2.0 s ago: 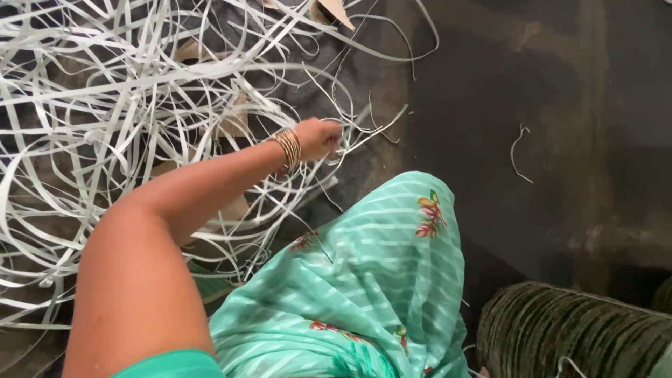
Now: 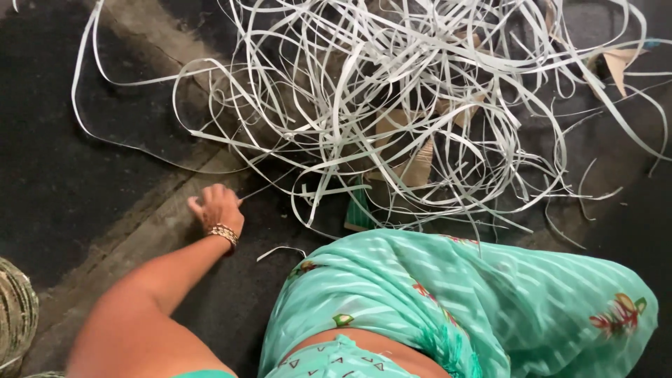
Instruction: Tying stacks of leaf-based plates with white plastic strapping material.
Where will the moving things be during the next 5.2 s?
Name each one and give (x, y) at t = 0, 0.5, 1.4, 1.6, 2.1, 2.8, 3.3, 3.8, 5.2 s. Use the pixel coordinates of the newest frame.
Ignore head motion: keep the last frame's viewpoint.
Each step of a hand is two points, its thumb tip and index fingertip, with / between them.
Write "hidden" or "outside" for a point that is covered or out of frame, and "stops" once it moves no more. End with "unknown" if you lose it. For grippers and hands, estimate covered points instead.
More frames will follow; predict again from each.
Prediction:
short white plastic strap: (252, 193) (388, 221) outside outside outside outside outside outside outside
left hand: (239, 202)/(235, 197) (386, 248)/(397, 198) outside outside outside outside outside outside outside

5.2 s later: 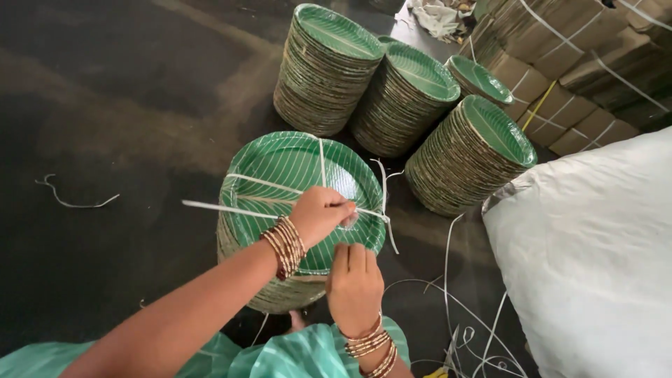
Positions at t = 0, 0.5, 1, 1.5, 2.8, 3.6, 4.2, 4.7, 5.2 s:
short white plastic strap: (268, 216) (246, 223) (249, 237) (267, 214) (265, 234) (260, 245) (255, 261) (287, 266) (276, 347)
long white plastic strap: (322, 163) (322, 170) (319, 171) (319, 172) (323, 176) (322, 180) (326, 180) (316, 174) (278, 143)
left hand: (353, 206)/(350, 218) (345, 229)/(340, 234) (335, 229)/(332, 231) (327, 239)/(322, 236) (332, 248)/(336, 230) (327, 233)/(334, 224) (325, 226)/(329, 216) (287, 260)/(290, 247) (274, 354)/(272, 335)
right hand: (344, 255)/(344, 246) (353, 236)/(350, 231) (351, 230)/(356, 216) (339, 247)/(349, 234) (345, 226)/(349, 225) (340, 236)/(352, 232) (337, 236)/(343, 228) (315, 247)/(306, 214) (286, 350)/(277, 339)

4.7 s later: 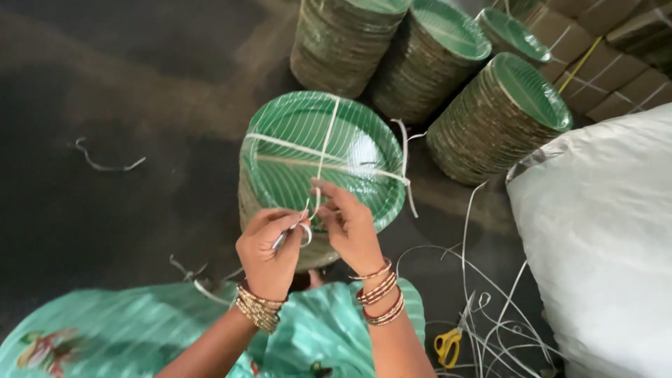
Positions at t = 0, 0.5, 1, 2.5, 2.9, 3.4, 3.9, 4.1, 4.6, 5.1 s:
short white plastic strap: (299, 231) (290, 308) (369, 347) (355, 257) (312, 307) outside outside outside outside (303, 282)
white plastic strap piece: (210, 294) (210, 294) (207, 274) (236, 265) (260, 282) (295, 315) (333, 313) (328, 315) (316, 324) hidden
long white plastic strap: (328, 142) (287, 112) stops
left hand: (299, 226)/(302, 213) (288, 313)/(286, 296) (245, 286)/(248, 285) (271, 304)/(282, 287) (292, 313)/(296, 308) (307, 361)/(303, 352) (316, 346)/(324, 319) (314, 338)/(324, 331) (310, 332)/(318, 331) (299, 290)/(310, 296)
right hand: (327, 214)/(317, 181) (300, 312)/(291, 301) (404, 307)/(394, 316) (328, 287)/(323, 301) (295, 325)/(300, 300) (314, 344)/(302, 319) (318, 325)/(324, 325) (322, 320)/(330, 316) (337, 321)/(325, 309) (331, 304)/(327, 294)

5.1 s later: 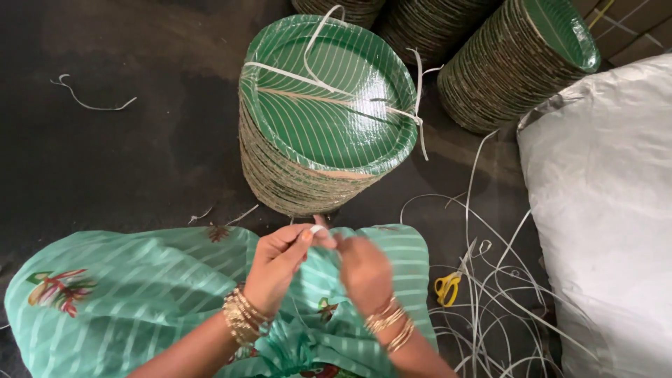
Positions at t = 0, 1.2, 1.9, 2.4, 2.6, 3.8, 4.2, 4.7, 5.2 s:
short white plastic strap: (317, 231) (318, 246) (305, 224) (314, 239) (310, 236) (347, 244) (319, 248) (328, 297) (299, 239)
left hand: (313, 239)/(324, 244) (310, 253)/(313, 260) (304, 242)/(303, 238) (304, 259)/(307, 237) (306, 245)/(304, 232) (334, 264)/(327, 273) (304, 259)/(304, 259) (297, 309)/(304, 297) (279, 270)/(288, 268)
right hand: (344, 253)/(342, 243) (319, 258)/(324, 247) (316, 243)/(313, 229) (321, 239)/(315, 229) (322, 235)/(316, 229) (358, 229)/(357, 232) (326, 247)/(326, 228) (341, 301)/(352, 294) (366, 261)/(362, 254)

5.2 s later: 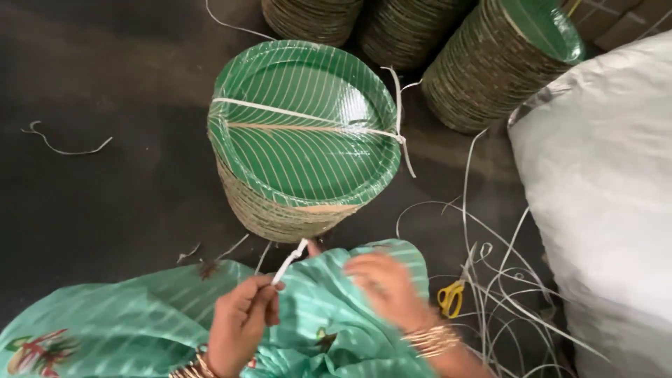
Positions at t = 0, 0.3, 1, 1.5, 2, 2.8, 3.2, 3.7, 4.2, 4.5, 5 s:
stack of green leaf plates: (302, 139) (302, 139) (302, 139) (302, 139) (302, 139) (302, 139) (302, 139) (319, 122) (190, 150) (124, 175) (113, 175)
short white plastic strap: (289, 262) (310, 275) (317, 267) (310, 269) (315, 266) (317, 352) (278, 303) stops
white plastic strap piece: hidden hidden hidden hidden hidden (326, 289) (320, 270) (312, 247) stops
long white plastic strap: (231, 25) (231, 25) (231, 25) (231, 25) (231, 25) (231, 25) (231, 25) (231, 25) (231, 25) (231, 25) (350, 114)
left hand: (272, 294)/(280, 291) (292, 300)/(301, 299) (318, 286)/(313, 270) (321, 292)/(315, 285) (311, 293)/(311, 283) (309, 269)/(315, 261) (330, 225)/(332, 173) (316, 201)/(316, 185) (89, 241)/(75, 220) outside/(7, 274) (278, 154)/(277, 151)
right hand: (360, 280)/(355, 273) (321, 262)/(311, 255) (321, 258)/(327, 265) (327, 260)/(330, 266) (329, 285)/(321, 278) (343, 320)/(341, 319) (431, 159)/(409, 153) (378, 165)/(361, 158) (253, 237)/(306, 187) (200, 234)/(227, 182) (242, 233)/(244, 229)

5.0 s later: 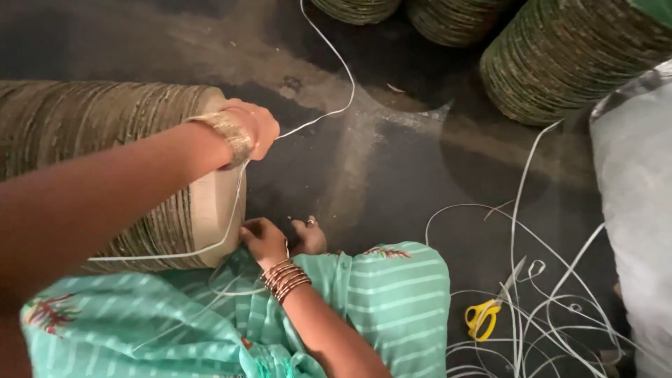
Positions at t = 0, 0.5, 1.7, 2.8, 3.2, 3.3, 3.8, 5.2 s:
short white plastic strap: (189, 318) (189, 318) (183, 301) (188, 287) (161, 289) (169, 288) (171, 287) (229, 268)
white plastic strap piece: (233, 291) (233, 291) (220, 255) (192, 245) (148, 270) (134, 241) (144, 238) (226, 211)
long white plastic strap: (349, 94) (367, 101) (348, 94) (312, 109) (297, 146) (311, 145) (289, 142) (292, 126)
left hand: (255, 147)/(259, 143) (249, 167)/(253, 161) (258, 176)/(262, 169) (252, 187)/(266, 129) (242, 169)/(251, 164) (244, 168)/(250, 164) (247, 166)/(252, 162) (277, 137)/(275, 132)
right hand: (243, 228)/(248, 223) (244, 213)/(247, 209) (235, 200)/(244, 189) (271, 163)/(272, 166) (236, 199)/(236, 195) (227, 210)/(226, 207) (226, 224)/(224, 219) (237, 193)/(238, 185)

